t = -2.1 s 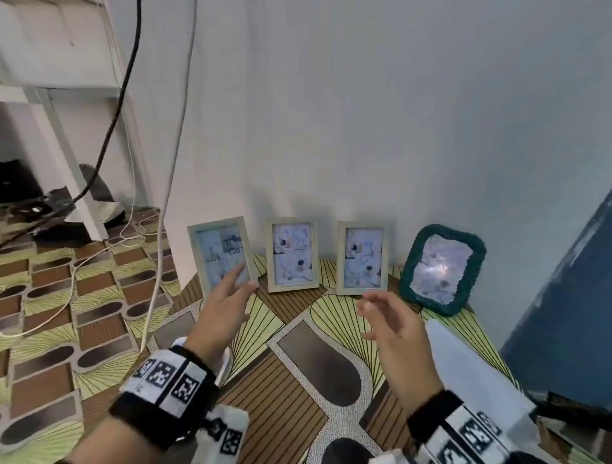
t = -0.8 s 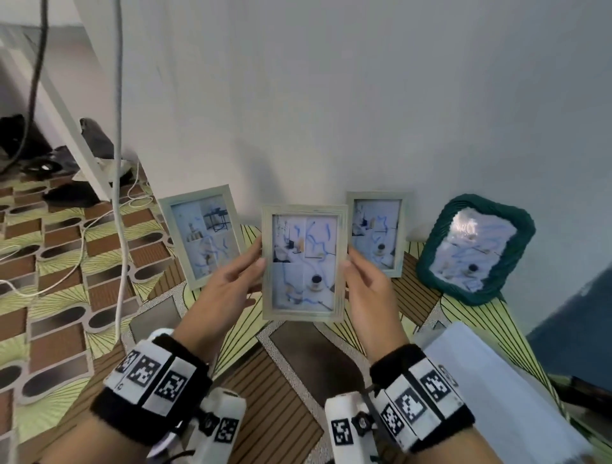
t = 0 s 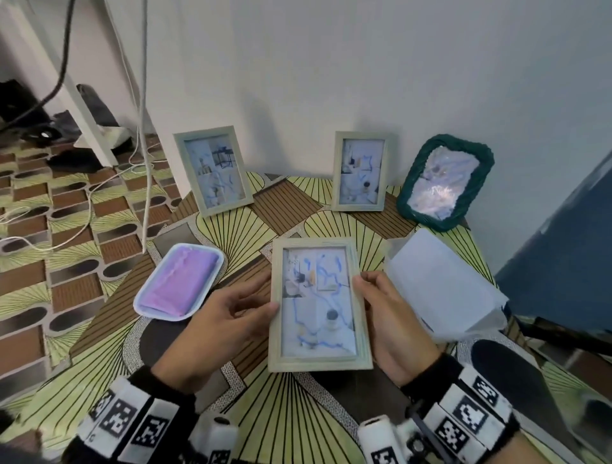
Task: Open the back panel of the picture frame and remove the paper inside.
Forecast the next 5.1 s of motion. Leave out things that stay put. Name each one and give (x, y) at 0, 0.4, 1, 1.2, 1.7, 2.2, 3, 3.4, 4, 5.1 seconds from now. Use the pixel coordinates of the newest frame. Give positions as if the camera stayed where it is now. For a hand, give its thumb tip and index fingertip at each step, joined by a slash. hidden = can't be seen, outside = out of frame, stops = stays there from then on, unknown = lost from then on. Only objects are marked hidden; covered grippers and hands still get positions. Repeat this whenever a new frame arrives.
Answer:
light wooden picture frame: (318, 303) (315, 328) (321, 310) (287, 305) (272, 329) (277, 336) (278, 333) (278, 334) stops
brown cardboard back panel: hidden hidden hidden (299, 308) (273, 328) (278, 335) stops
white-backed paper print with blue scribbles: (318, 302) (315, 326) (316, 310) hidden hidden hidden hidden hidden hidden hidden
left hand: (277, 305)/(284, 268) (280, 347)/(302, 323) (298, 283)/(320, 297) (290, 278)/(306, 275) (246, 331)/(259, 294) (256, 319)/(249, 275) (258, 314)/(250, 290) (255, 302)/(253, 283) (250, 299)/(247, 297) (240, 425)/(265, 383)
right hand: (354, 278)/(350, 281) (348, 308)/(346, 309) (350, 285)/(337, 266) (312, 307)/(300, 283) (293, 354)/(283, 316) (306, 313)/(304, 293) (306, 312)/(318, 304) (304, 310)/(314, 306) (308, 309)/(320, 312) (302, 305)/(300, 277)

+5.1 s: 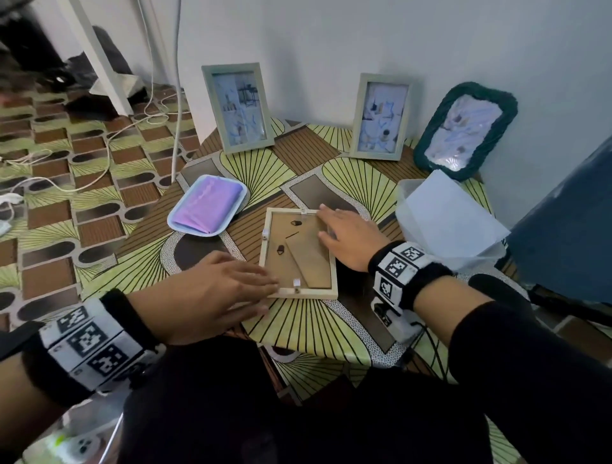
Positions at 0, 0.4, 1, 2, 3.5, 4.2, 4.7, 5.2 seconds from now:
light wooden picture frame: (298, 253) (296, 246) (307, 241) (307, 241) (316, 252) (318, 255) stops
brown cardboard back panel: (298, 252) (296, 246) (307, 239) (307, 242) (316, 252) (318, 255) stops
left hand: (268, 306)/(286, 286) (247, 294)/(259, 256) (276, 246)/(268, 217) (273, 226)/(275, 208) (278, 240)/(284, 241) (302, 258)/(320, 230) (313, 256)/(335, 237) (315, 263)/(330, 243)
right hand: (319, 232)/(318, 210) (335, 238)/(344, 230) (351, 245)/(367, 264) (348, 228)/(349, 239) (345, 258)/(351, 242) (346, 274)/(348, 230) (348, 287)/(348, 234) (352, 289)/(347, 234)

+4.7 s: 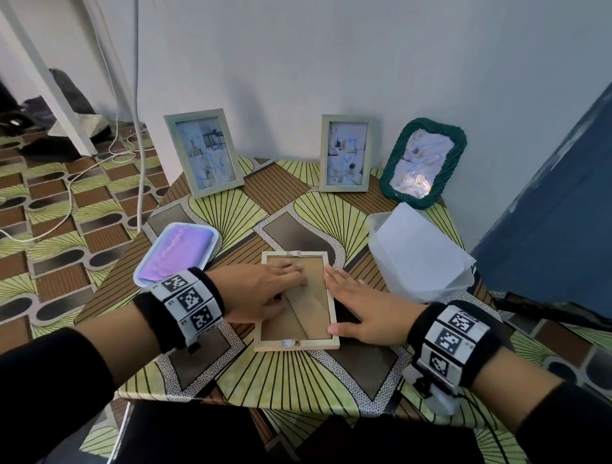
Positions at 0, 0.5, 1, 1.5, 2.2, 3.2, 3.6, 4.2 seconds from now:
brown cardboard back panel: (296, 299) (298, 301) (295, 302) (295, 301) (253, 289) (233, 301) (237, 315) (237, 315)
left hand: (291, 300)/(311, 278) (292, 309)/(307, 285) (300, 318)/(312, 290) (290, 296)/(307, 258) (253, 269)/(268, 258) (246, 277)/(251, 270) (278, 280)/(271, 259) (284, 276)/(274, 257)
right hand: (329, 330)/(324, 273) (333, 332)/(323, 274) (331, 331)/(322, 272) (329, 330)/(320, 271) (330, 330)/(326, 269) (336, 336)/(329, 272) (315, 284)/(321, 262) (305, 287)/(322, 261)

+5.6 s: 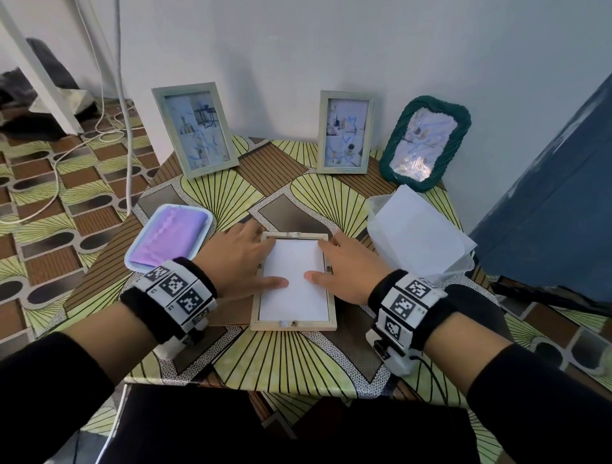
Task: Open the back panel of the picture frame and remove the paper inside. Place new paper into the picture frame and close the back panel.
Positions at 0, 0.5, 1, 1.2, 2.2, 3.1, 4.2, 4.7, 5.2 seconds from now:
white-backed paper print with blue scribbles: (294, 280) (295, 280) (295, 279) (294, 280) (294, 279) (296, 277) (294, 265) (344, 224) (391, 256)
white paper sheet: (423, 231) (423, 231) (423, 231) (423, 231) (423, 231) (423, 231) (423, 231) (443, 221) (440, 223)
left hand: (288, 283)/(271, 249) (288, 307)/(278, 245) (291, 309)/(274, 263) (289, 307)/(278, 253) (288, 313)/(284, 235) (285, 294)/(277, 231) (274, 264)/(276, 215) (311, 213)/(313, 171) (363, 247)/(356, 216)
right hand: (307, 271)/(320, 246) (313, 305)/(321, 249) (313, 309)/(320, 250) (313, 310)/(316, 243) (312, 313)/(314, 241) (314, 313)/(319, 235) (379, 257)/(386, 222) (418, 250)/(410, 227) (425, 253)/(414, 228)

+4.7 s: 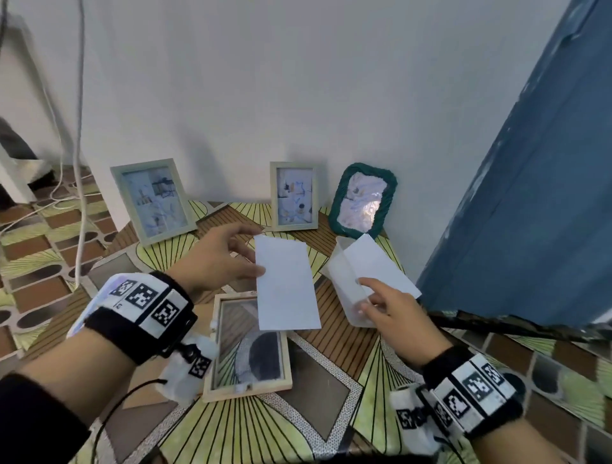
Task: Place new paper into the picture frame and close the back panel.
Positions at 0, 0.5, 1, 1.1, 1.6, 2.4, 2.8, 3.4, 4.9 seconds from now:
white-backed paper print with blue scribbles: (286, 283) (339, 306) (338, 312) (337, 313) (329, 309) stops
white paper sheet: (379, 270) (376, 272) (366, 279) (367, 280) (364, 280) (364, 282) (365, 281) (387, 206) (248, 338)
left hand: (260, 273)/(261, 235) (315, 299)/(307, 270) (319, 308)/(310, 282) (318, 309)/(309, 286) (325, 252)/(317, 233) (338, 285)/(320, 247) (338, 285)/(320, 246) (319, 242)/(301, 220) (224, 371)/(221, 308)
right hand: (360, 298)/(352, 278) (366, 301)/(355, 278) (351, 315)/(339, 291) (349, 317)/(339, 292) (367, 284)/(364, 272) (396, 274)/(394, 275) (399, 264)/(400, 271) (428, 196)/(425, 205) (256, 360)/(269, 337)

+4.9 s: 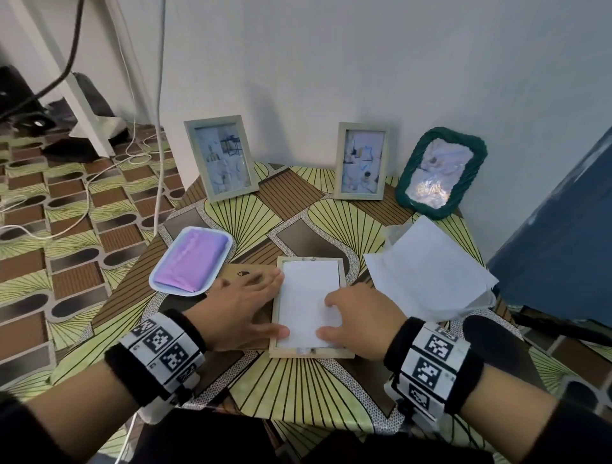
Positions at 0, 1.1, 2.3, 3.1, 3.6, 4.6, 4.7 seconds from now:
light wooden picture frame: (311, 306) (312, 308) (312, 324) (309, 324) (313, 324) (319, 318) (318, 319)
brown cardboard back panel: (241, 301) (241, 301) (236, 327) (225, 315) (293, 283) (312, 313) (312, 313)
white paper sheet: (310, 303) (309, 305) (310, 311) (309, 311) (318, 324) hidden hidden
left hand: (286, 331)/(284, 271) (286, 331)/(285, 273) (240, 334)/(254, 290) (224, 309)/(237, 282) (287, 274)/(298, 249) (332, 345)/(331, 285) (326, 347)/(332, 294)
right hand: (317, 326)/(329, 306) (312, 330)/(317, 272) (322, 344)/(318, 290) (322, 344)/(317, 288) (329, 324)/(336, 273) (347, 324)/(342, 286) (347, 325)/(341, 284)

